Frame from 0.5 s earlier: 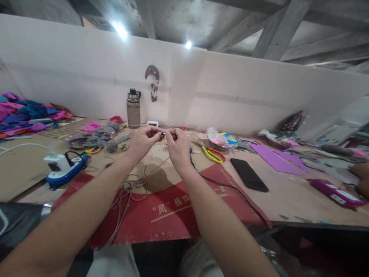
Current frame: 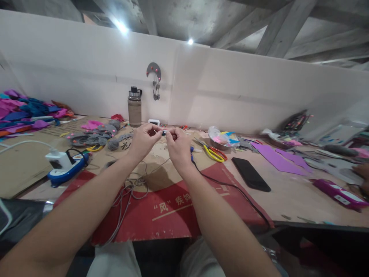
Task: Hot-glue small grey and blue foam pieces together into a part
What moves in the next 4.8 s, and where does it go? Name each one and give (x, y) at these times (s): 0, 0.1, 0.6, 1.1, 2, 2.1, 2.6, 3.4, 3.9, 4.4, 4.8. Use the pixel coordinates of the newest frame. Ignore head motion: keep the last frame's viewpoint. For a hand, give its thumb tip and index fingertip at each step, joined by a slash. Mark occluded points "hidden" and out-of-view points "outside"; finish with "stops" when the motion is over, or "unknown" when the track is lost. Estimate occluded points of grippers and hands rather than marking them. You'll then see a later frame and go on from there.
small blue and grey foam piece: (164, 133) (164, 133) (164, 133) (165, 134) (166, 137) (166, 137) (160, 132) (161, 129) (151, 121) (146, 121) (150, 127)
blue hot glue gun: (191, 152) (191, 152) (191, 152) (191, 152) (191, 152) (191, 152) (191, 152) (191, 152) (191, 152) (183, 148) (179, 147)
left hand: (161, 132)/(163, 131) (162, 132)/(163, 131) (163, 132)/(164, 133) (164, 132)/(164, 133) (167, 135)/(167, 136) (168, 135)/(167, 137) (159, 130)/(159, 131) (158, 127)/(159, 127) (148, 121)/(149, 121) (143, 121)/(144, 122) (147, 125)/(149, 128)
right hand: (168, 132)/(167, 135) (168, 132)/(166, 136) (168, 133)/(166, 137) (168, 133)/(167, 137) (169, 135)/(168, 136) (169, 135)/(168, 136) (165, 136)/(164, 136) (160, 140)/(156, 144) (175, 133)/(171, 138) unknown

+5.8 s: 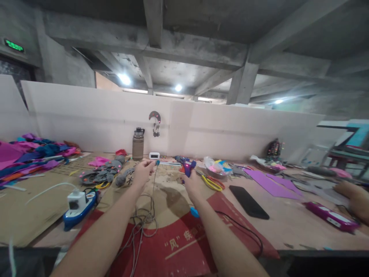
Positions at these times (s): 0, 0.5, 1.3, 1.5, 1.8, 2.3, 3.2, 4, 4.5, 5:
blue hot glue gun: (187, 165) (183, 165) (175, 165) (176, 165) (176, 165) (175, 166) stops

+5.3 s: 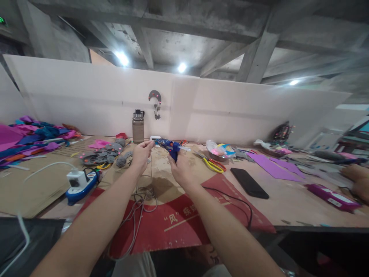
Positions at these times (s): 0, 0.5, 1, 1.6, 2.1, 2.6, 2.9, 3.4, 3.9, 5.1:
small blue and grey foam piece: (156, 142) (156, 142) (155, 141) (164, 145) (164, 148) (168, 147) (169, 147) (170, 148) (173, 150) (174, 152)
blue hot glue gun: (171, 147) (171, 147) (173, 146) (177, 162) (174, 161) stops
left hand: (156, 142)/(155, 143) (156, 142)/(155, 143) (154, 141)/(153, 142) (161, 145)/(161, 144) (163, 146)/(164, 146) (168, 146)/(168, 147) (168, 146)/(167, 148) (168, 148)/(168, 150) (170, 147)/(173, 149) (165, 151)/(167, 149)
right hand: (170, 155)/(171, 147) (170, 155)/(171, 148) (171, 154)/(172, 148) (181, 160)/(183, 160) (164, 151)/(170, 147) (170, 148)/(169, 149) (170, 148)/(169, 150) (170, 149)/(170, 152) (174, 149)/(174, 149) (174, 152)/(178, 156)

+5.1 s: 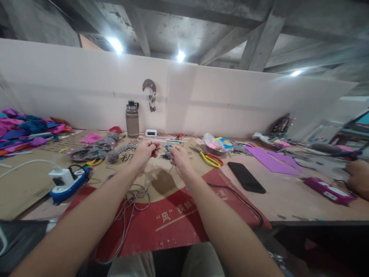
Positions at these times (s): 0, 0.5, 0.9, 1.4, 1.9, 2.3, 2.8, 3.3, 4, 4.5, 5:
small blue and grey foam piece: (168, 148) (171, 146) (167, 149) (171, 147) (167, 150) (168, 151) (164, 148) (142, 139) (151, 139) stops
blue hot glue gun: (167, 156) (167, 156) (167, 156) (167, 156) (167, 156) (167, 156) (167, 156) (167, 156) (167, 156) (174, 157) (172, 140)
left hand: (159, 146)/(160, 145) (159, 145)/(159, 146) (156, 139)/(155, 148) (163, 144)/(164, 148) (164, 144)/(165, 148) (168, 149)/(168, 149) (164, 147)/(164, 148) (141, 138)/(142, 139) (150, 138)/(151, 139) stops
right hand: (167, 147)/(172, 151) (171, 146)/(174, 150) (168, 149)/(171, 152) (171, 146)/(175, 150) (168, 150)/(171, 154) (168, 150)/(170, 154) (167, 150)/(168, 150) (158, 157)/(155, 161) (178, 147)/(176, 151) (174, 163)/(177, 163) (170, 151)/(167, 144)

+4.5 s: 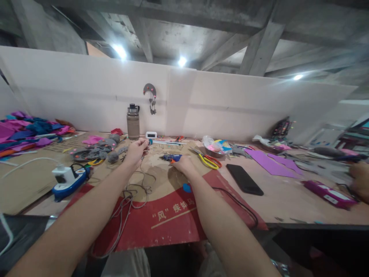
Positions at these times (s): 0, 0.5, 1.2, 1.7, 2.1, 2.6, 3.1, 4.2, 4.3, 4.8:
blue hot glue gun: (173, 158) (170, 141) (165, 144) stops
right hand: (173, 164)/(175, 164) (168, 151)/(165, 145) (162, 153)/(163, 144) stops

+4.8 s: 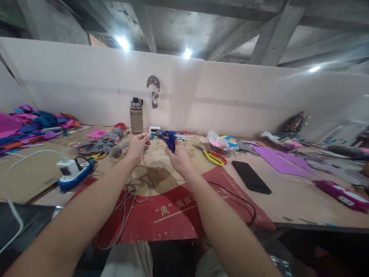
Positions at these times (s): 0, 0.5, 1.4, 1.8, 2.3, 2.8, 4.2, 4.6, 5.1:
small blue and grey foam piece: (152, 135) (151, 135) (162, 137) (165, 140) (166, 143) (167, 146) (167, 150) (166, 148) (164, 146)
blue hot glue gun: (169, 138) (170, 138) (188, 154) (188, 154) (188, 154) (188, 154) hidden hidden hidden
left hand: (152, 135)/(152, 136) (151, 134)/(150, 135) (160, 137)/(160, 137) (164, 139)/(164, 139) (167, 142)/(166, 142) (168, 144)/(168, 146) (167, 153)/(169, 152) (166, 152)/(167, 153) (165, 145)/(165, 145)
right hand: (167, 147)/(167, 140) (167, 147)/(167, 140) (166, 141)/(170, 142) (167, 143)/(169, 142) (171, 141)/(169, 144) (171, 141)/(171, 143) (168, 147)/(168, 149) (167, 148)/(166, 150) (169, 147)/(169, 149)

